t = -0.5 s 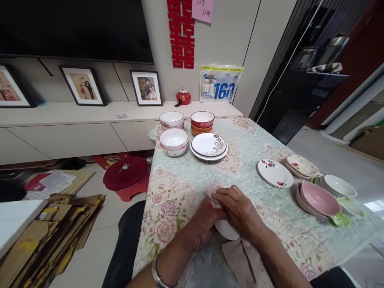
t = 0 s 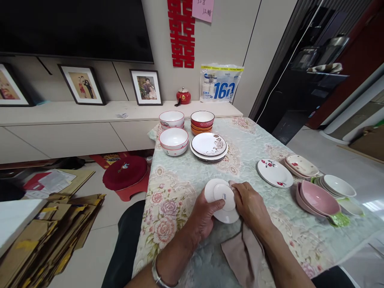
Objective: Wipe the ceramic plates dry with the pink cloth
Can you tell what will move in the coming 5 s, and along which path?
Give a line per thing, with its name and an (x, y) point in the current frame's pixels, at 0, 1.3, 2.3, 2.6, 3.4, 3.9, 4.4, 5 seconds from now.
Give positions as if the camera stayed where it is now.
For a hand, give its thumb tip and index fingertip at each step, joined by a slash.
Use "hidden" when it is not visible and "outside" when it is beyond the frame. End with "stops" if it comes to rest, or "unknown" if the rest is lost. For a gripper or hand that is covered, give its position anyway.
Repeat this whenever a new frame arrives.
small white plate with red flowers: (223, 201) (226, 211) (226, 211) (227, 213) (226, 210) (227, 216) (226, 204) (227, 212)
left hand: (228, 202)/(223, 187) (231, 217)/(229, 192) (230, 217)/(229, 192) (233, 220)/(231, 201) (231, 218)/(230, 193) (231, 219)/(232, 198) (230, 213)/(228, 190) (231, 214)/(228, 194)
right hand: (236, 190)/(232, 186) (233, 192)/(224, 186) (233, 192)/(226, 186) (222, 206)/(210, 204) (233, 192)/(227, 187) (228, 197)/(219, 194) (235, 189)/(229, 185) (230, 193)/(222, 191)

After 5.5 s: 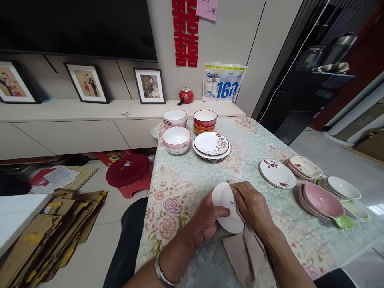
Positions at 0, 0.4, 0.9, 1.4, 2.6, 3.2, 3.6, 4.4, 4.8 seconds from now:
small white plate with red flowers: (229, 208) (228, 212) (228, 205) (229, 212) (224, 196) (224, 197) (224, 197) (226, 198) (222, 195)
left hand: (231, 215)/(230, 190) (236, 218)/(233, 197) (229, 213)/(225, 187) (232, 219)/(232, 194) (216, 185)/(221, 185) (217, 185)/(222, 182) (218, 186)/(222, 183) (219, 186)/(222, 181) (217, 185)/(219, 182)
right hand: (236, 190)/(230, 186) (225, 200)/(215, 198) (237, 189)/(231, 185) (227, 197)/(218, 195) (226, 204)/(220, 206) (228, 205)/(223, 203) (227, 202)/(221, 199) (234, 191)/(228, 187) (232, 195)/(228, 196)

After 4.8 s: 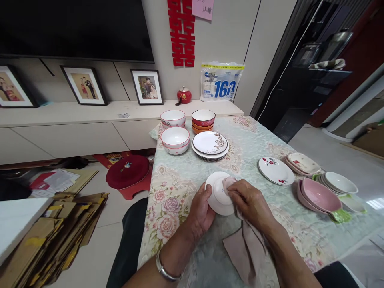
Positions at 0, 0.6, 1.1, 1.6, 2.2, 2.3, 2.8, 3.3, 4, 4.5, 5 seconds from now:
small white plate with red flowers: (221, 193) (220, 192) (224, 194) (222, 195) (217, 190) (216, 190) (229, 180) (225, 191) (227, 200) (227, 202) (228, 205)
left hand: (215, 183)/(218, 180) (214, 183)/(215, 179) (216, 185)/(219, 183) (216, 184)/(219, 182) (205, 179)/(214, 177) (204, 178)/(213, 175) (207, 179)/(213, 178) (223, 189)/(221, 182) (225, 208)/(225, 183) (222, 215)/(226, 186) (225, 218)/(232, 195)
right hand: (231, 193)/(227, 194) (232, 197)/(229, 202) (224, 203)/(217, 205) (227, 197)/(222, 195) (226, 207)/(216, 189) (229, 204)/(215, 188) (240, 191)/(234, 177) (238, 184)/(232, 182) (238, 188)/(232, 183) (229, 192)/(223, 189) (223, 198)/(212, 190)

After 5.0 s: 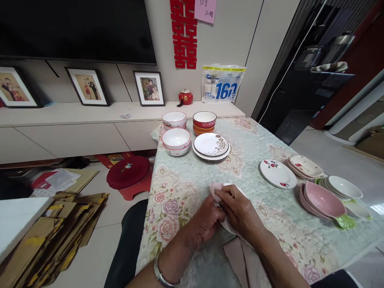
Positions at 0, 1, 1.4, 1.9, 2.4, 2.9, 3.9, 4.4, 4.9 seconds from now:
pink cloth: (245, 255) (246, 251) (248, 249) (245, 249) (247, 248) (247, 248) (248, 248) (247, 248) (247, 245)
left hand: (226, 222)/(233, 198) (227, 224)/(231, 192) (226, 208)/(222, 186) (230, 223)/(232, 191) (227, 211)/(223, 185) (228, 221)/(231, 190) (229, 223)/(233, 194) (228, 217)/(228, 187) (228, 221)/(232, 190)
right hand: (224, 200)/(213, 193) (226, 198)/(218, 191) (239, 191)/(240, 194) (226, 199)/(216, 191) (239, 191)/(238, 190) (228, 197)/(220, 187) (232, 193)/(228, 183) (230, 196)/(225, 185) (239, 191)/(236, 182)

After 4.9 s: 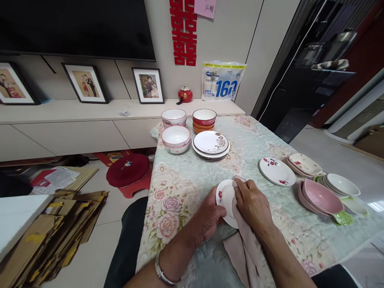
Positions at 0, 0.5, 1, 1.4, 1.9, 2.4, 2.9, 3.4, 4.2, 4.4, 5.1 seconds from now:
left hand: (227, 217)/(231, 187) (227, 217)/(231, 190) (231, 214)/(228, 186) (229, 219)/(231, 188) (228, 216)/(227, 185) (229, 220)/(231, 188) (227, 212)/(229, 187) (232, 218)/(233, 188) (231, 211)/(229, 186) (231, 216)/(232, 190) (230, 204)/(226, 186)
right hand: (238, 188)/(235, 179) (230, 191)/(226, 182) (229, 193)/(224, 185) (233, 189)/(229, 180) (225, 197)/(216, 190) (235, 191)/(230, 180) (238, 187)/(236, 183) (231, 191)/(225, 180) (239, 187)/(237, 184) (230, 192)/(223, 183) (239, 187)/(238, 185)

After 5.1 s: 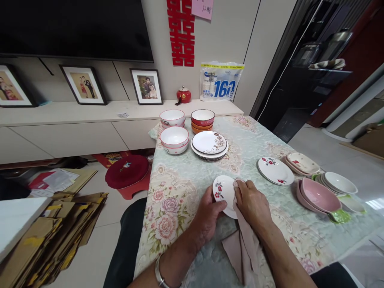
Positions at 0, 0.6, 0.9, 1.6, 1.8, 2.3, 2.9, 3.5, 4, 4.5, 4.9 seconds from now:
small white plate with red flowers: (228, 197) (230, 205) (229, 204) (228, 197) (230, 202) (232, 207) (230, 206) (229, 202) (231, 207) (230, 198) (233, 207)
left hand: (229, 204)/(225, 186) (230, 218)/(232, 191) (229, 218)/(231, 195) (230, 210)/(226, 184) (230, 215)/(230, 186) (229, 219)/(233, 190) (226, 209)/(228, 187) (230, 214)/(232, 191) (230, 216)/(233, 194) (225, 199)/(225, 186) (234, 217)/(236, 193)
right hand: (238, 187)/(237, 184) (236, 186)/(233, 183) (226, 195)/(218, 192) (237, 186)/(237, 186) (229, 191)/(224, 183) (238, 185)/(236, 181) (235, 188)/(233, 186) (225, 197)/(216, 194) (230, 193)/(226, 192) (241, 187)/(240, 187) (236, 187)/(232, 183)

